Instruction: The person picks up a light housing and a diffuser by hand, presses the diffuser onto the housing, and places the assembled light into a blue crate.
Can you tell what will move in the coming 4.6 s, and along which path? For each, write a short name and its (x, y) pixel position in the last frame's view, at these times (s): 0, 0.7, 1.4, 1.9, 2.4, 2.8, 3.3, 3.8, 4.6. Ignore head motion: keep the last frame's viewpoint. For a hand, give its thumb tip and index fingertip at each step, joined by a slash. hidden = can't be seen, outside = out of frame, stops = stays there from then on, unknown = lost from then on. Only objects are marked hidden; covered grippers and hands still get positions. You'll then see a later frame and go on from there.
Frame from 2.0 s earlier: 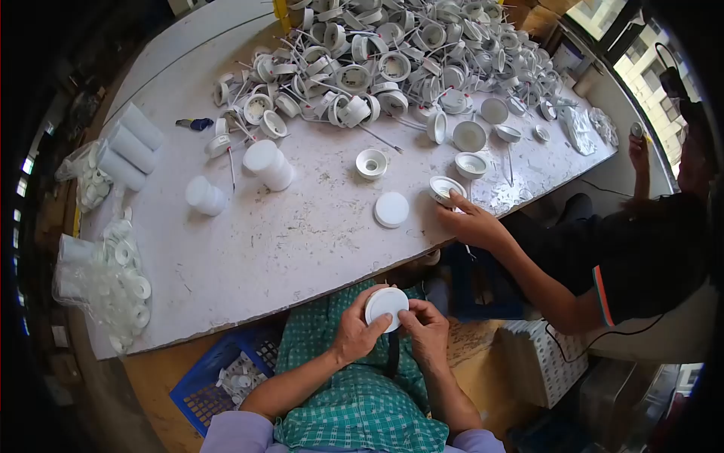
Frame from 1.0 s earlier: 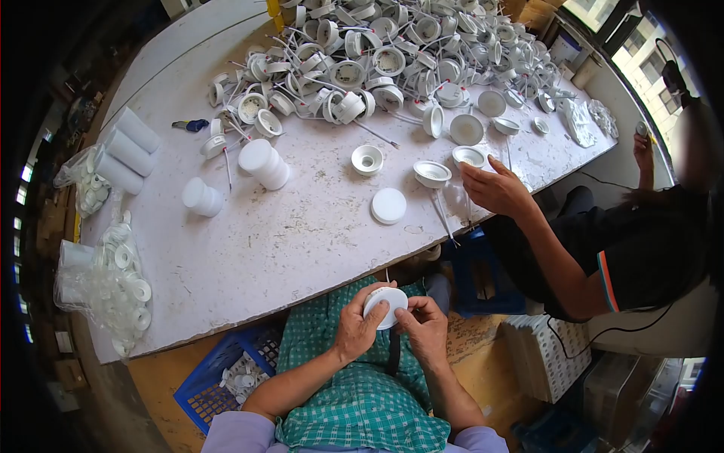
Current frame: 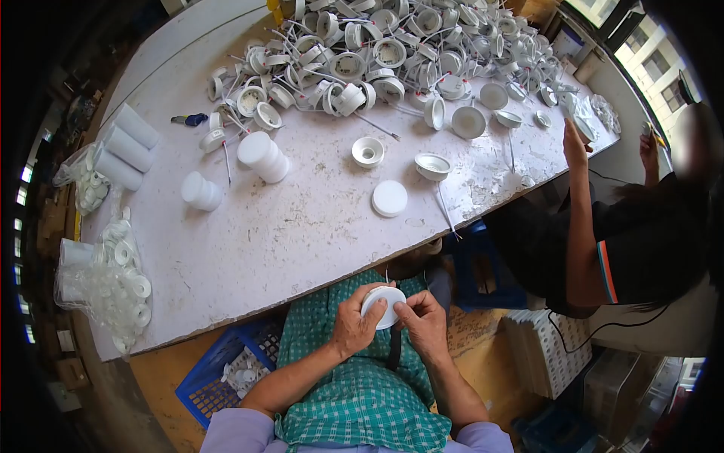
white round light housing: (384, 307) (382, 305) (396, 309) (394, 311) (394, 307) (389, 308) (373, 313) (219, 396) hidden
white diffuser disc: (384, 307) (382, 305) (396, 309) (394, 311) (394, 307) (389, 308) (372, 312) (218, 396) hidden
left hand: (385, 300)/(387, 287) (389, 316)/(386, 286) (394, 317)/(398, 293) (390, 298)/(401, 299) (393, 315)/(394, 289) (387, 318)/(395, 297) (363, 303)/(377, 299) (214, 398)/(216, 391) (309, 383)/(306, 385)
right hand: (398, 304)/(405, 307) (395, 302)/(406, 309) (402, 297)/(402, 289) (399, 299)/(399, 296) (402, 299)/(404, 290) (399, 301)/(403, 292) (384, 309)/(390, 304) (323, 317)/(322, 309) (319, 336)/(323, 325)

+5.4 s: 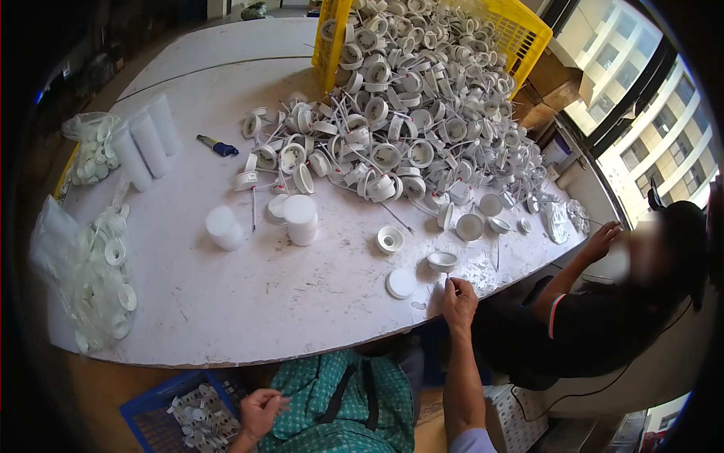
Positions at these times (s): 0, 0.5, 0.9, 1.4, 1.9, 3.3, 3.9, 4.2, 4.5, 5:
white round light housing: (441, 262) (386, 338) (364, 344) (357, 342) (360, 346) (361, 341) (364, 345) (369, 351) (376, 360) (376, 361)
white diffuser disc: (400, 283) (400, 283) (400, 283) (402, 282) (403, 281) (389, 367) (392, 370) (408, 360) (388, 361) (379, 362)
left hand: (276, 397)/(278, 393) (400, 364)/(387, 319) (374, 366)/(363, 320) (360, 364)/(353, 318) (361, 368)/(356, 322) (383, 364)/(359, 324) (385, 368)/(363, 330) (390, 376)/(369, 335) (394, 383)/(376, 342) (391, 374)/(378, 343)
right hand: (447, 283)/(452, 282) (391, 362)/(389, 360) (388, 355)/(390, 346) (396, 300)/(414, 271) (398, 298)/(414, 272) (401, 365)/(396, 363) (402, 372)/(396, 368) (421, 361)/(416, 352) (402, 362)/(400, 351) (394, 364)/(393, 352)

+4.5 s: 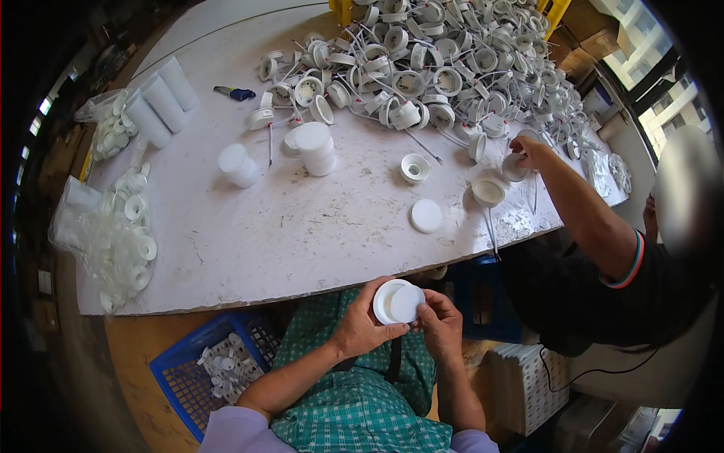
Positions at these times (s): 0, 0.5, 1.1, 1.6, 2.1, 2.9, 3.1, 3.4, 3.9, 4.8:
white round light housing: (395, 302) (396, 303) (394, 303) (394, 304) (394, 306) (392, 312) (391, 313) (389, 318) (392, 322) (390, 326)
white diffuser disc: (407, 304) (397, 303) (395, 303) (395, 304) (396, 306) (396, 310) (395, 312) (394, 317) (398, 320) (394, 325)
left hand: (408, 328)/(392, 279) (406, 318)/(395, 281) (401, 312)/(394, 281) (399, 312)/(393, 282) (396, 313)/(393, 285) (400, 320)/(394, 291) (399, 321)/(394, 293) (394, 326)/(392, 298) (397, 329)/(396, 303) (392, 317)/(396, 307)
right hand: (421, 305)/(421, 292) (412, 306)/(412, 293) (409, 305)/(411, 292) (409, 306)/(410, 293) (409, 308)/(410, 300) (404, 313)/(413, 315) (404, 314)/(412, 315) (402, 316)/(409, 316) (404, 320)/(413, 324) (402, 318)/(409, 323)

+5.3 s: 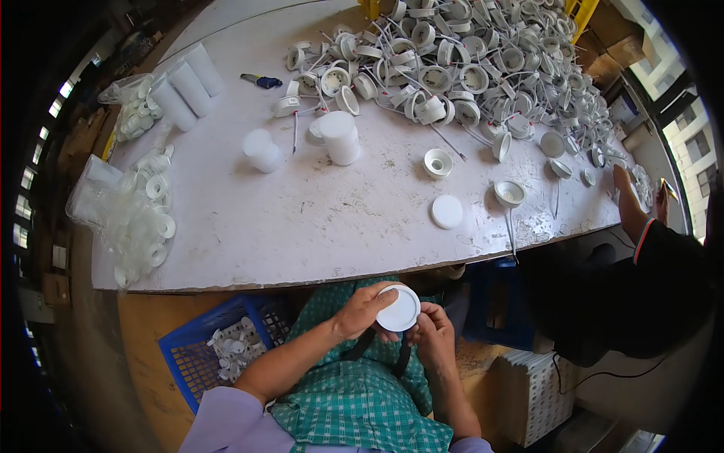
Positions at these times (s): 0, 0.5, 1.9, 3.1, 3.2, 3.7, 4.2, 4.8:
white round light housing: (397, 308) (349, 309) hidden hidden hidden hidden hidden hidden
white diffuser disc: (397, 308) (350, 308) hidden hidden hidden hidden hidden hidden
white round light housing: (509, 194) (509, 194) (509, 194) (489, 238) (465, 258) (398, 277) (384, 282) (383, 288)
left hand: (394, 295)/(406, 291) (355, 345)/(360, 288) (297, 362)/(294, 363) (444, 296)/(436, 252) (457, 295)/(443, 245) (409, 305)/(400, 254) (390, 309)/(387, 258) (388, 317)/(387, 265)
right hand: (419, 313)/(418, 310) (420, 306)/(416, 305) (360, 319)/(360, 312) (486, 260)/(486, 265) (464, 281)/(465, 285) (412, 300)/(415, 292) (437, 224)/(461, 200) (443, 228)/(466, 199)

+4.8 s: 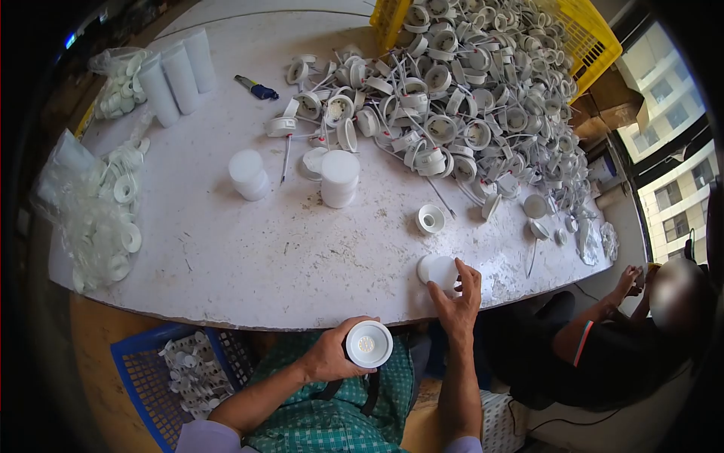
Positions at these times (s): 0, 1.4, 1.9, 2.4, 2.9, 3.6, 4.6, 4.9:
white round light housing: (369, 344) (387, 355) (390, 359) (386, 357) (397, 373) (391, 370) stops
white diffuser disc: (443, 272) (390, 376) (388, 377) (402, 371) (391, 368) (379, 364) stops
left hand: (374, 373)/(376, 323) (388, 372)/(367, 328) (385, 374)/(373, 332) (380, 374)/(371, 332) (396, 395)/(387, 346) (389, 381)/(382, 347) (389, 378)/(381, 347) (387, 374)/(382, 348)
right hand: (430, 288)/(456, 262) (394, 386)/(401, 364) (402, 379)/(396, 374) (414, 376)/(409, 371) (407, 371)/(404, 360) (395, 368)/(394, 358) stops

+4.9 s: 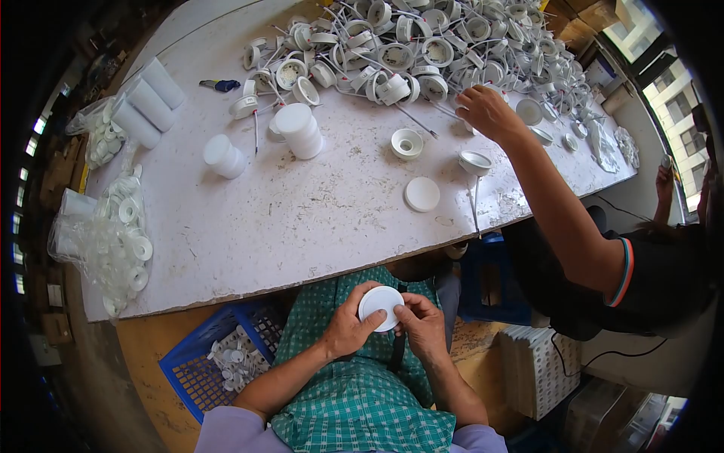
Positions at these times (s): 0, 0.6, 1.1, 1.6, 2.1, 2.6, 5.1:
left hand: (386, 315)/(380, 287) (377, 301)/(381, 287) (379, 307)/(384, 293) (384, 306)/(390, 296) (379, 325)/(390, 294) (378, 329)/(384, 293) (259, 373)/(259, 375)
right hand: (397, 307)/(396, 299) (395, 307)/(395, 301) (396, 306)/(400, 307) (396, 310)/(403, 313) (397, 312)/(404, 313) (396, 316)/(397, 308) (328, 310)/(333, 301)

